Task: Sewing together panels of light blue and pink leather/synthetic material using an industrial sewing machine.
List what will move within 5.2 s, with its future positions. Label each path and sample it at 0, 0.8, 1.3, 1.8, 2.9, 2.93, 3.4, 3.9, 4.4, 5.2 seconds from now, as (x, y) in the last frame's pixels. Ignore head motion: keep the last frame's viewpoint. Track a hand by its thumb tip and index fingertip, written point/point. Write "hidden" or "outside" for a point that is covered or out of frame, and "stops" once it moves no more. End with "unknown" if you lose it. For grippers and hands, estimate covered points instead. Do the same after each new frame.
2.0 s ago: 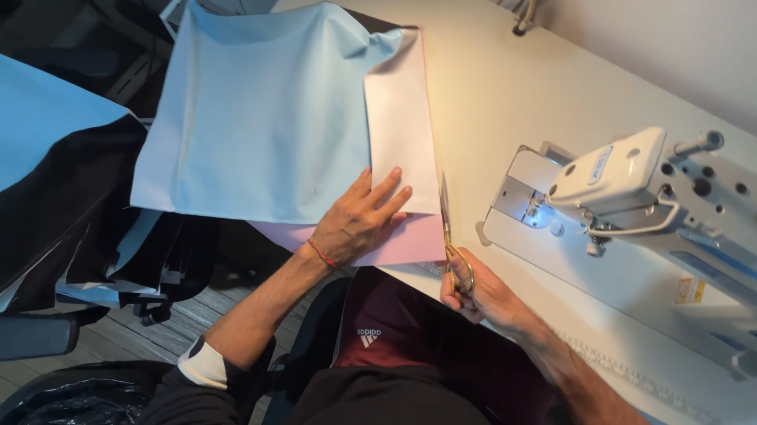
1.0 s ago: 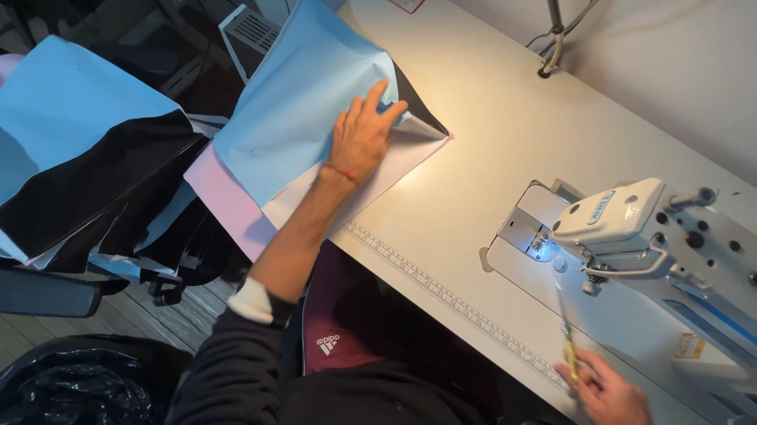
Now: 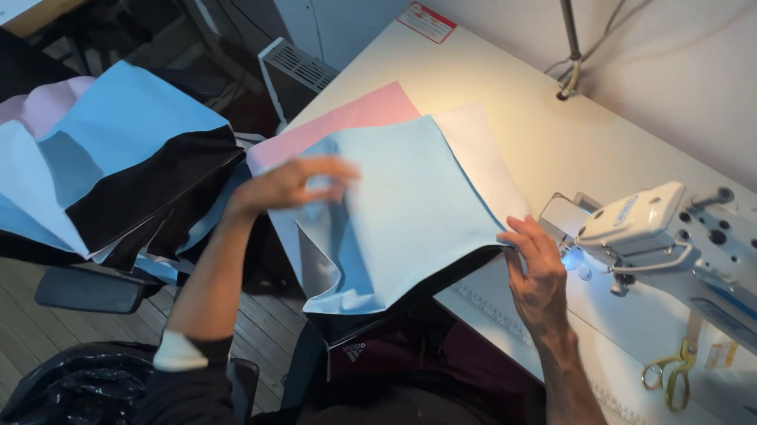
light blue, pink, white and black leather bag panels: (396, 213) (390, 205) (382, 226) (352, 234) (381, 229) (381, 230) (389, 206) (421, 190) (407, 191) (394, 219)
left hand: (337, 203)/(356, 185) (493, 193)/(478, 176) (425, 174)/(387, 155) (336, 162)/(298, 155) (431, 146)/(433, 136) (431, 142)/(432, 133) (445, 94)/(441, 99) (536, 129)/(533, 99) (406, 261)/(400, 251) (425, 332)/(426, 330)
right hand: (502, 250)/(499, 237) (414, 338)/(403, 308) (422, 335)/(400, 325) (390, 326)/(379, 314) (458, 338)/(448, 317) (461, 340)/(451, 316) (446, 328)/(431, 340) (454, 301)/(449, 300) (454, 313)/(459, 289) (422, 390)/(423, 373)

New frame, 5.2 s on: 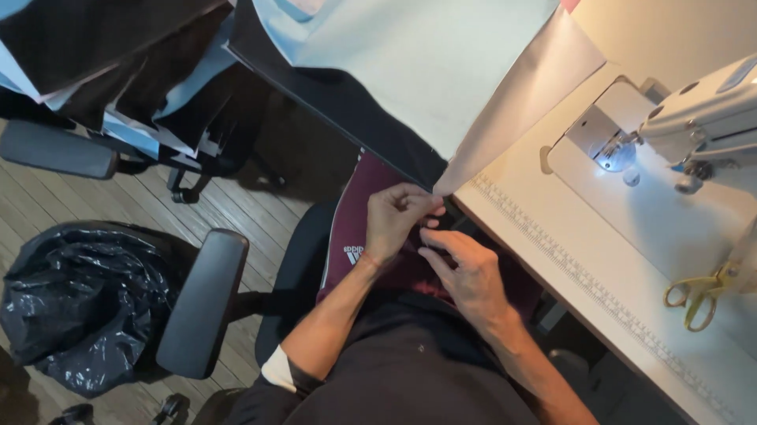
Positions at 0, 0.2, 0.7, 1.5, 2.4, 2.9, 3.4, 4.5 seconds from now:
light blue, pink, white and black leather bag panels: (414, 61) (417, 70) (425, 79) (424, 65) (437, 53) (437, 53) (433, 34) outside
gold-handled scissors: (719, 280) (719, 280) (715, 289) (515, 289) (492, 230) (709, 291) (719, 282) (753, 286)
left hand: (433, 198)/(434, 199) (428, 208)/(434, 203) (436, 212)/(435, 205) (441, 202)/(435, 198) (408, 192)/(407, 186) (295, 154)/(288, 140) (476, 106)/(498, 110) (457, 118)/(424, 107)
right hand: (425, 250)/(427, 234) (556, 273)/(566, 265) (687, 333)/(696, 350) (538, 296)/(521, 317) (509, 257)/(530, 262) (685, 331)/(700, 325) (704, 312)/(744, 300) (499, 179)/(495, 165)

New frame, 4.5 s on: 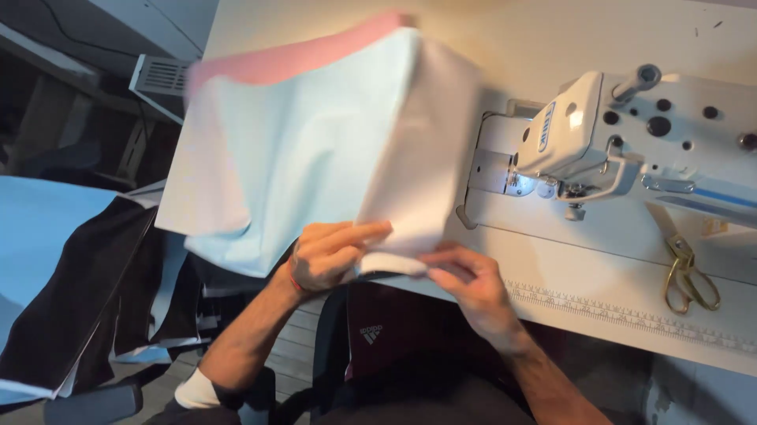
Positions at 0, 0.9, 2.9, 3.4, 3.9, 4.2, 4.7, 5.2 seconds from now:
light blue, pink, white and black leather bag panels: (325, 148) (364, 195) hidden (367, 225) (357, 216) (351, 229) (336, 226) (342, 220)
left hand: (376, 252)/(344, 260) (464, 283)/(491, 236) (521, 144)/(517, 139) (496, 89)/(492, 83) (491, 206)/(484, 173) (479, 207)/(474, 171) (412, 152)/(401, 141) (421, 154)/(413, 143)
right hand: (440, 274)/(431, 261) (417, 339)/(416, 328) unknown

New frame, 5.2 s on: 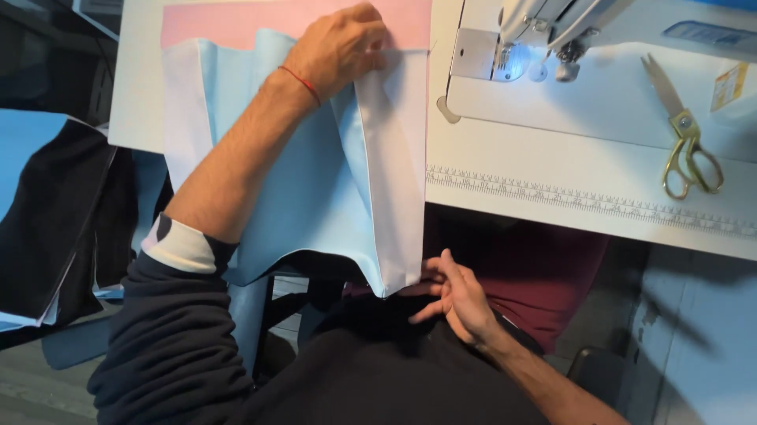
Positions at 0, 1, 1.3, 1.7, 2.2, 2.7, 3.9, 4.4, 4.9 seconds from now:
light blue, pink, white and black leather bag panels: (302, 148) (307, 157) (327, 165) (345, 152) (343, 141) (344, 137) (353, 126) (353, 129) (348, 132)
left hand: (384, 64)/(374, 51) (413, 104)/(410, 90) (435, 117)/(436, 91) (461, 102)/(463, 74) (465, 99)/(468, 69) (463, 98)/(470, 64) (461, 105)/(475, 51) (480, 137)/(482, 95) (477, 157)/(496, 78)
right hand: (442, 257)/(413, 270) (409, 275)/(413, 285) (427, 285)/(430, 296) (447, 271)/(447, 281) (452, 265)/(453, 278) (451, 264)/(451, 273) (458, 280)/(451, 278) (463, 259)/(454, 259) (464, 264)/(458, 263)

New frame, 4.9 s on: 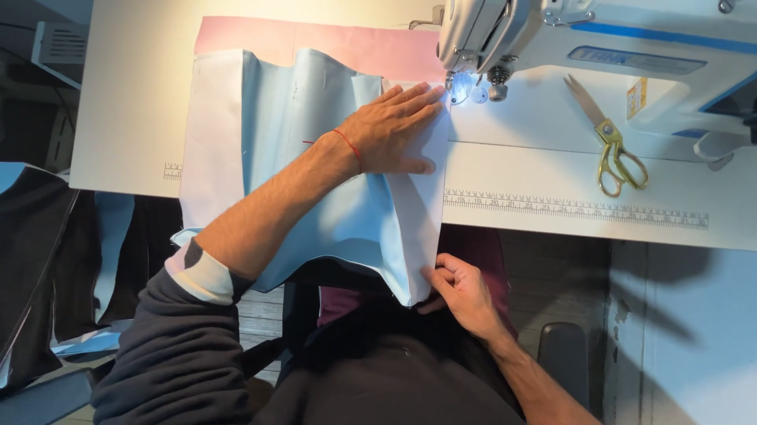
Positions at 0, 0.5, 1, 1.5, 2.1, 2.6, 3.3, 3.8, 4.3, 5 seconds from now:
light blue, pink, white and black leather bag panels: (311, 156) (307, 151) (309, 151) (306, 143) (307, 131) (315, 110) (311, 84) (311, 64) (316, 41) (317, 39)
left hand: (430, 172)/(438, 103) (429, 170)/(437, 102) (426, 170)/(434, 101) (427, 166)/(433, 94) (424, 152)/(432, 80) (424, 130)/(437, 66) (425, 99)/(441, 21) (427, 86)/(445, 7) (427, 72)/outside (424, 156)/(435, 116)
right hand: (428, 271)/(423, 271) (654, 176)/(690, 149) (632, 179)/(682, 153) (427, 265)/(425, 261) (417, 255)/(411, 260) (424, 238)/(411, 238) (438, 231)/(435, 242) (420, 234)/(429, 194) (413, 225)/(433, 178) (428, 217)/(437, 178)

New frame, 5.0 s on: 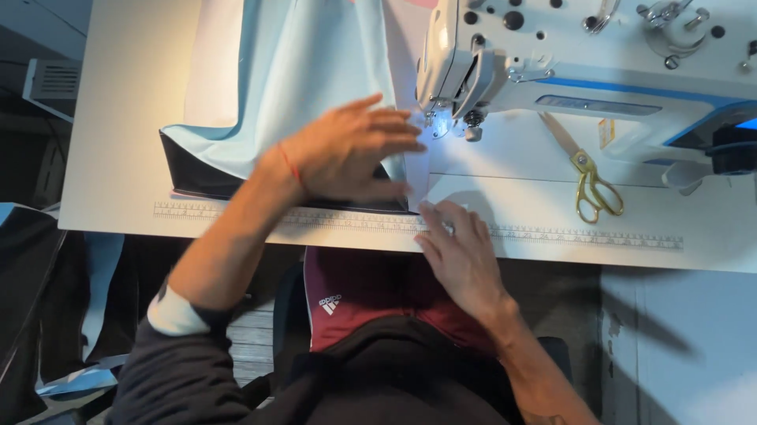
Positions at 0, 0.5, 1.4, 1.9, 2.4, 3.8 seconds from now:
light blue, pink, white and black leather bag panels: (302, 77) (298, 86) (294, 87) (297, 64) (299, 46) (298, 15)
left hand: (410, 185)/(419, 145) (399, 217)/(402, 190) (394, 217)/(413, 188) (394, 202)/(414, 173) (396, 188)/(417, 157) (398, 147)/(416, 117)
right hand: (418, 242)/(424, 204) (428, 233)/(423, 208) (425, 229)/(419, 205) (423, 221)/(423, 192) (419, 211)/(427, 179) (424, 169)/(428, 141)

